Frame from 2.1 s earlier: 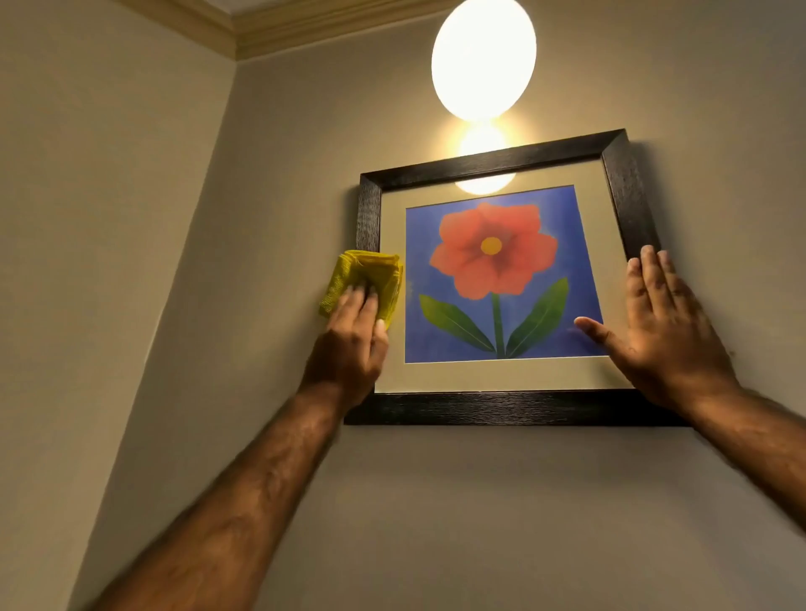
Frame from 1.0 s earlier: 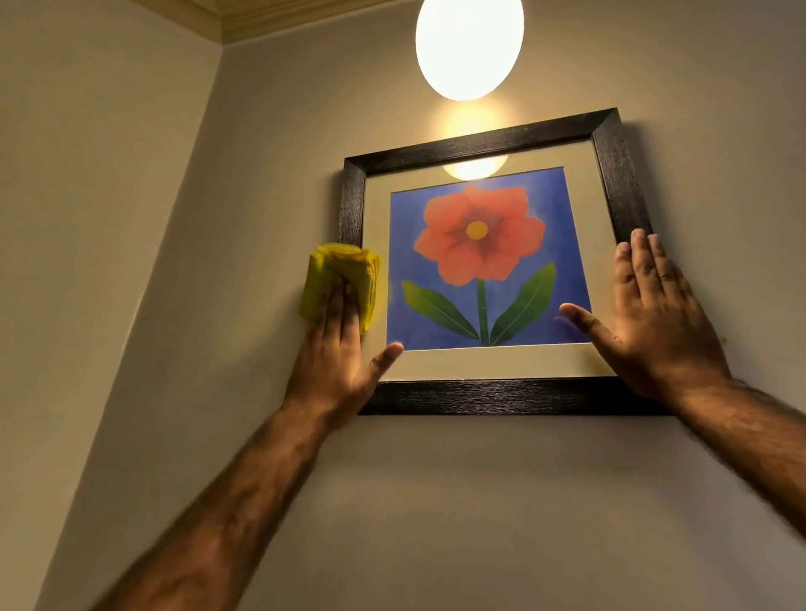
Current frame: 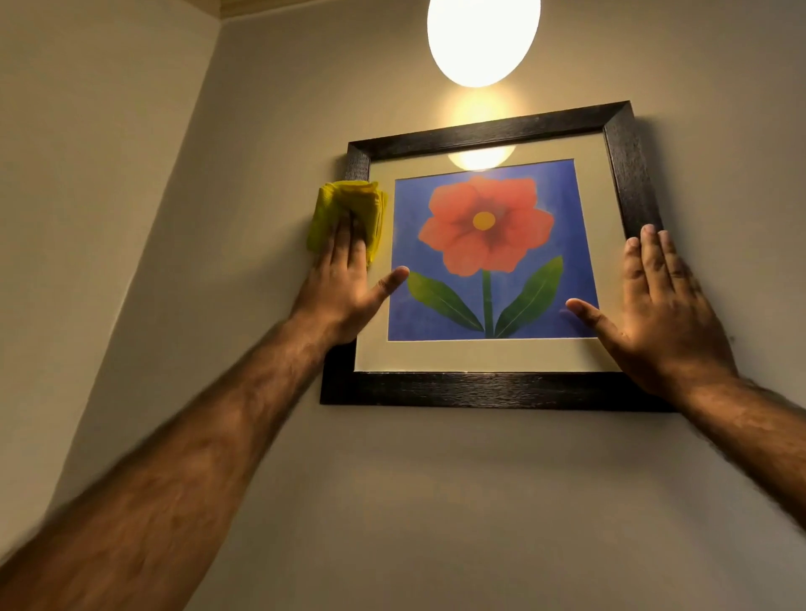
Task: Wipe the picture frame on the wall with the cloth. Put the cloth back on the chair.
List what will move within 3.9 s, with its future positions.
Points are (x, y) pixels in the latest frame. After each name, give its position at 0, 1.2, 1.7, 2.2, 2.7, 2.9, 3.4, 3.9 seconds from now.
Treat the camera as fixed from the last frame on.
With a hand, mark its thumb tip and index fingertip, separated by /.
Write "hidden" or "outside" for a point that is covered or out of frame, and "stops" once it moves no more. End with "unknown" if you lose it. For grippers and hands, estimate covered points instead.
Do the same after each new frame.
folded yellow cloth: (348, 219) (352, 242) (345, 249) (273, 328) outside outside hidden hidden
left hand: (401, 269)/(353, 228) (333, 238)/(336, 222) (332, 248)/(314, 262) (249, 326)/(234, 330) outside outside unknown
right hand: (577, 302)/(644, 240) (579, 299)/(645, 239) (581, 299)/(643, 240) (355, 353)/(380, 291) outside outside unknown

